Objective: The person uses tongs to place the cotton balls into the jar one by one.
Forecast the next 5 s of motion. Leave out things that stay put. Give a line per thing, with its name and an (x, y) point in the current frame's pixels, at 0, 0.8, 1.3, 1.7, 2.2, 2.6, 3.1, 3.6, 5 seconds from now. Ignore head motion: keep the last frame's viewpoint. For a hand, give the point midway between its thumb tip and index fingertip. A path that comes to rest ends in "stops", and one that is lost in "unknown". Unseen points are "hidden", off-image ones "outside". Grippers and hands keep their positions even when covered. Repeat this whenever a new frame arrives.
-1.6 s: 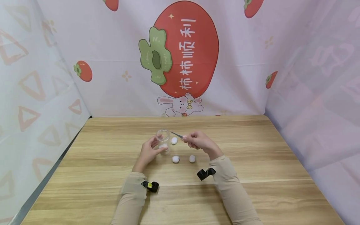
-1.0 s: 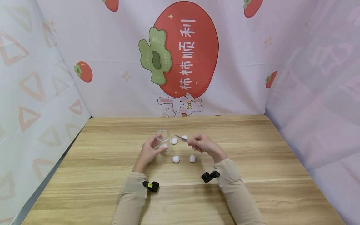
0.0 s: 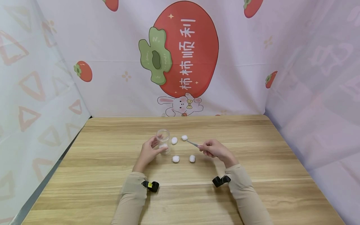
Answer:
metal tweezers: (194, 144) (200, 149) (203, 151) (203, 156) (203, 159) (202, 159) (201, 160) (201, 160) (200, 157)
right hand: (201, 151) (207, 156) (211, 157) (212, 161) (211, 164) (209, 164) (208, 165) (208, 164) (208, 161)

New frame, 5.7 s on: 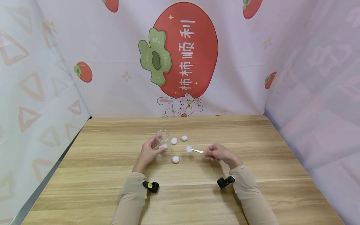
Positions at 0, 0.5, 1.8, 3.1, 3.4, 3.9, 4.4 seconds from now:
metal tweezers: (199, 151) (195, 148) (191, 142) (185, 136) (184, 135) (182, 135) (180, 134)
white cotton ball: (189, 149) (186, 146) (180, 139) (174, 133) (173, 132) (172, 131) (170, 130)
right hand: (206, 157) (203, 154) (197, 147) (192, 142) (191, 141) (189, 140) (187, 139)

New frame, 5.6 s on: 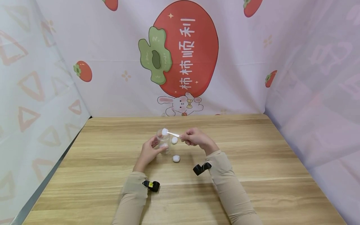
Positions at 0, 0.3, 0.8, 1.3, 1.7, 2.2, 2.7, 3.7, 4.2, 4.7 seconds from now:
metal tweezers: (175, 135) (175, 135) (174, 135) (176, 135) (178, 137) (179, 142) (181, 144) (186, 153) (188, 156) (188, 159)
white cotton ball: (165, 132) (165, 132) (165, 135) (167, 144) stops
right hand: (181, 140) (181, 140) (181, 141) (182, 141) (184, 143) (185, 148) (188, 150) (193, 158) (196, 162) (195, 163)

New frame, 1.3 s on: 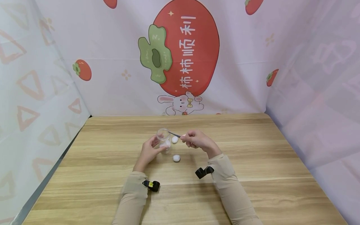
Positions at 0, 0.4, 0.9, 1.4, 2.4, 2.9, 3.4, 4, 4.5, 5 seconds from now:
metal tweezers: (176, 135) (178, 137) (179, 142) (182, 144) (187, 152) (189, 156) (188, 159) (187, 160) stops
right hand: (182, 141) (184, 143) (186, 148) (188, 150) (193, 157) (197, 162) (195, 163) (193, 165) (191, 163) (191, 163)

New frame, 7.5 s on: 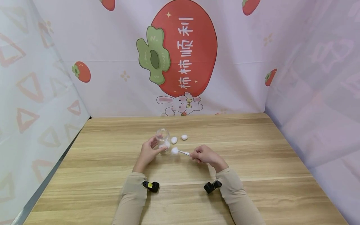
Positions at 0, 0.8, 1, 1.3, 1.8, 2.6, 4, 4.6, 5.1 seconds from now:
metal tweezers: (185, 153) (186, 150) (186, 150) (185, 149) (184, 144) (184, 140) (177, 135) (175, 135) (173, 134)
white cotton ball: (175, 151) (176, 148) (176, 148) (175, 147) (174, 142) (174, 137) (167, 132) (164, 133) (163, 134)
right hand: (192, 159) (193, 157) (193, 156) (192, 155) (192, 151) (191, 147) (184, 142) (182, 141) (180, 140)

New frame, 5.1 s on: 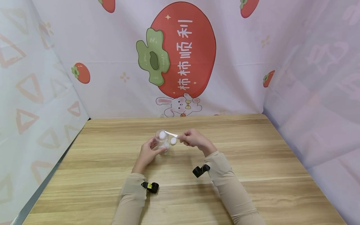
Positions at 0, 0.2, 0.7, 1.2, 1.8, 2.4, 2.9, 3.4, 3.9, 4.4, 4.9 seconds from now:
metal tweezers: (173, 135) (173, 135) (175, 134) (179, 135) (185, 138) (190, 139) stops
white cotton ball: (162, 135) (162, 146) hidden hidden hidden hidden hidden hidden hidden hidden hidden
right hand: (179, 141) (179, 141) (181, 140) (185, 141) (190, 144) (194, 145) stops

